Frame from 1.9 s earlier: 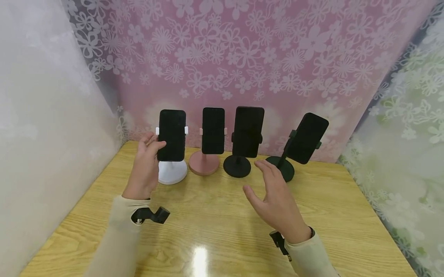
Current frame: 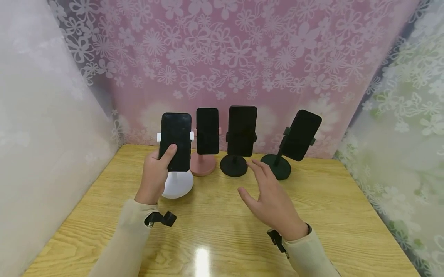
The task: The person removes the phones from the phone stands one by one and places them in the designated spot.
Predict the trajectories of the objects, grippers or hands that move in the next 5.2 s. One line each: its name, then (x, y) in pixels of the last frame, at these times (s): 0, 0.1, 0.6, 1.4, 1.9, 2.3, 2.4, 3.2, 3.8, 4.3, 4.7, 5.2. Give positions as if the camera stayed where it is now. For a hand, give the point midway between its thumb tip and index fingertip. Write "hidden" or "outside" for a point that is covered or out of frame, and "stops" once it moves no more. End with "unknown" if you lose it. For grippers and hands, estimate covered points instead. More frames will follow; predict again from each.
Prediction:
white phone stand: (177, 181) (179, 182) (206, 205) (228, 228) (233, 229) (232, 230) (232, 230) (236, 229) (209, 218) (212, 218) (217, 219) (215, 220)
black smartphone: (176, 142) (179, 144) (208, 162) (233, 191) (229, 197) (228, 197) (228, 197) (229, 199) (234, 199) stops
left hand: (182, 145) (186, 146) (211, 166) (228, 200) (216, 201) (222, 176) (224, 177) (224, 181) (222, 194) (222, 196) (223, 201) (223, 195)
right hand: (247, 175) (249, 174) (253, 171) (268, 175) (265, 183) (257, 197) (253, 200) (257, 204) (259, 195) (255, 191) stops

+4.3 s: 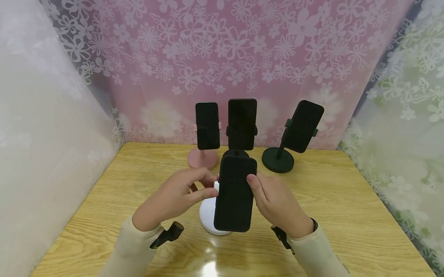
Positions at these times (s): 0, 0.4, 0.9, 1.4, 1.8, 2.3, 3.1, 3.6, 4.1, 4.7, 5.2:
right hand: (255, 186) (255, 185) (254, 184) (250, 182) (249, 180) (258, 188) (263, 195) (260, 192) (262, 192) (253, 184) (250, 180)

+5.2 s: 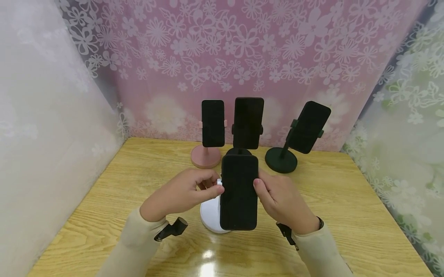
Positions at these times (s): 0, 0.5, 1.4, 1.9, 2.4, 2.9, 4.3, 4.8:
black smartphone: (239, 192) (239, 191) (236, 194) (237, 198) (238, 197) (239, 197) (244, 201) (242, 202)
left hand: (224, 190) (227, 189) (224, 192) (226, 191) (225, 189) (233, 189) (230, 194) (227, 193)
right hand: (256, 180) (258, 181) (237, 156) (226, 166) (228, 164) (231, 161) (234, 171) (233, 170)

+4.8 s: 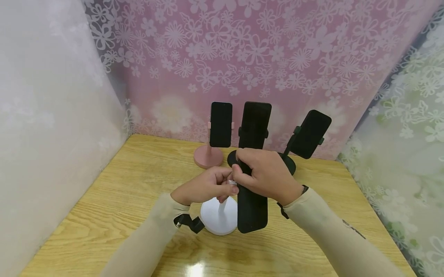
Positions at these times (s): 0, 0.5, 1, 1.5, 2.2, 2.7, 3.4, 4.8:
black smartphone: (252, 199) (251, 200) (253, 202) (253, 203) (251, 204) (274, 213) (300, 218) (293, 211)
left hand: (237, 190) (238, 192) (235, 193) (237, 193) (237, 194) (236, 174) (251, 182) (251, 182)
right hand: (245, 168) (243, 170) (243, 170) (241, 169) (243, 171) (275, 189) (294, 195) (284, 191)

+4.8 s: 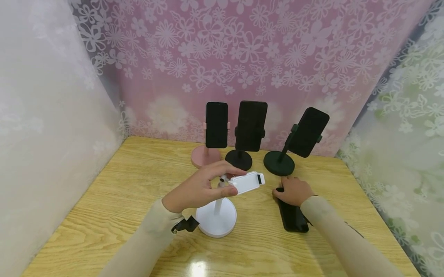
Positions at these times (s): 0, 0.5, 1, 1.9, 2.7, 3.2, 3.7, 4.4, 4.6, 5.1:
white phone stand: (218, 206) (220, 205) (223, 202) (227, 201) (227, 202) (229, 203) (231, 210) (191, 194) (174, 172) (171, 149)
left hand: (246, 184) (246, 183) (246, 181) (245, 181) (245, 182) (245, 180) (249, 185) (178, 141) (165, 135) (161, 118)
right hand: (283, 190) (268, 178) (262, 163) (263, 167) (264, 168) (268, 168) (271, 169) stops

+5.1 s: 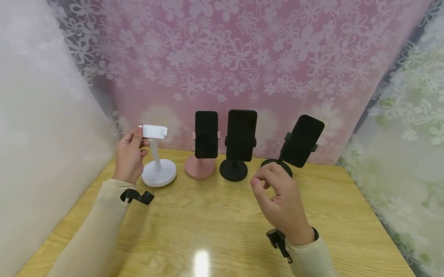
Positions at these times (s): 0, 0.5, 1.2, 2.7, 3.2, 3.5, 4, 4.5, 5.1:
white phone stand: (157, 159) (162, 158) (167, 155) stops
pink phone stand: (200, 164) (200, 164) (200, 164) (200, 164) (200, 164) (205, 165) (201, 175) (201, 185) (200, 186)
small black smartphone: (206, 135) (206, 135) (206, 135) (206, 135) (206, 135) (208, 135) (205, 144) (204, 153) (204, 154)
left hand: (148, 128) (152, 130) (180, 163) (198, 151) (204, 157) (204, 158) (201, 159) (202, 156) (199, 149)

